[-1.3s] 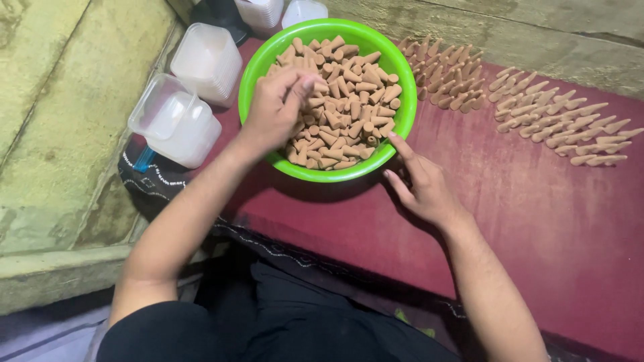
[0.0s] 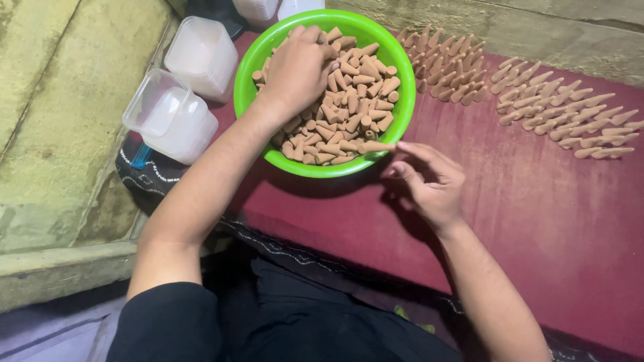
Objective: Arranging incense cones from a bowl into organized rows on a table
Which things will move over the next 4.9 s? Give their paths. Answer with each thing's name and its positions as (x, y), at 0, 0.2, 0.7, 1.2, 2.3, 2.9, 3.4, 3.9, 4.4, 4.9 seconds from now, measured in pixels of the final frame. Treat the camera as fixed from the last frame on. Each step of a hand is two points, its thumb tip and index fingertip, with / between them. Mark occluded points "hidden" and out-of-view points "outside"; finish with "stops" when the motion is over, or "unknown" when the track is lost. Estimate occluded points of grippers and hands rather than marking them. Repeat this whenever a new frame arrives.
tan incense cone: hidden hidden hidden hidden (430, 146) (480, 109) (470, 109) (465, 110) (469, 108) hidden
left hand: (339, 65)/(334, 59) (335, 56)/(329, 60) (354, 68)/(353, 67) (369, 82)/(364, 77) (425, 141)/(430, 123) (410, 62)/(423, 56) (415, 83)/(425, 53) unknown
right hand: (394, 164)/(398, 146) (378, 182)/(381, 148) (382, 177)/(377, 158) (390, 168)/(387, 151) (421, 154)/(431, 141) (476, 111)/(487, 106) (473, 110)/(479, 106) (470, 110)/(473, 107) (482, 110)/(482, 104) (491, 109)/(491, 104)

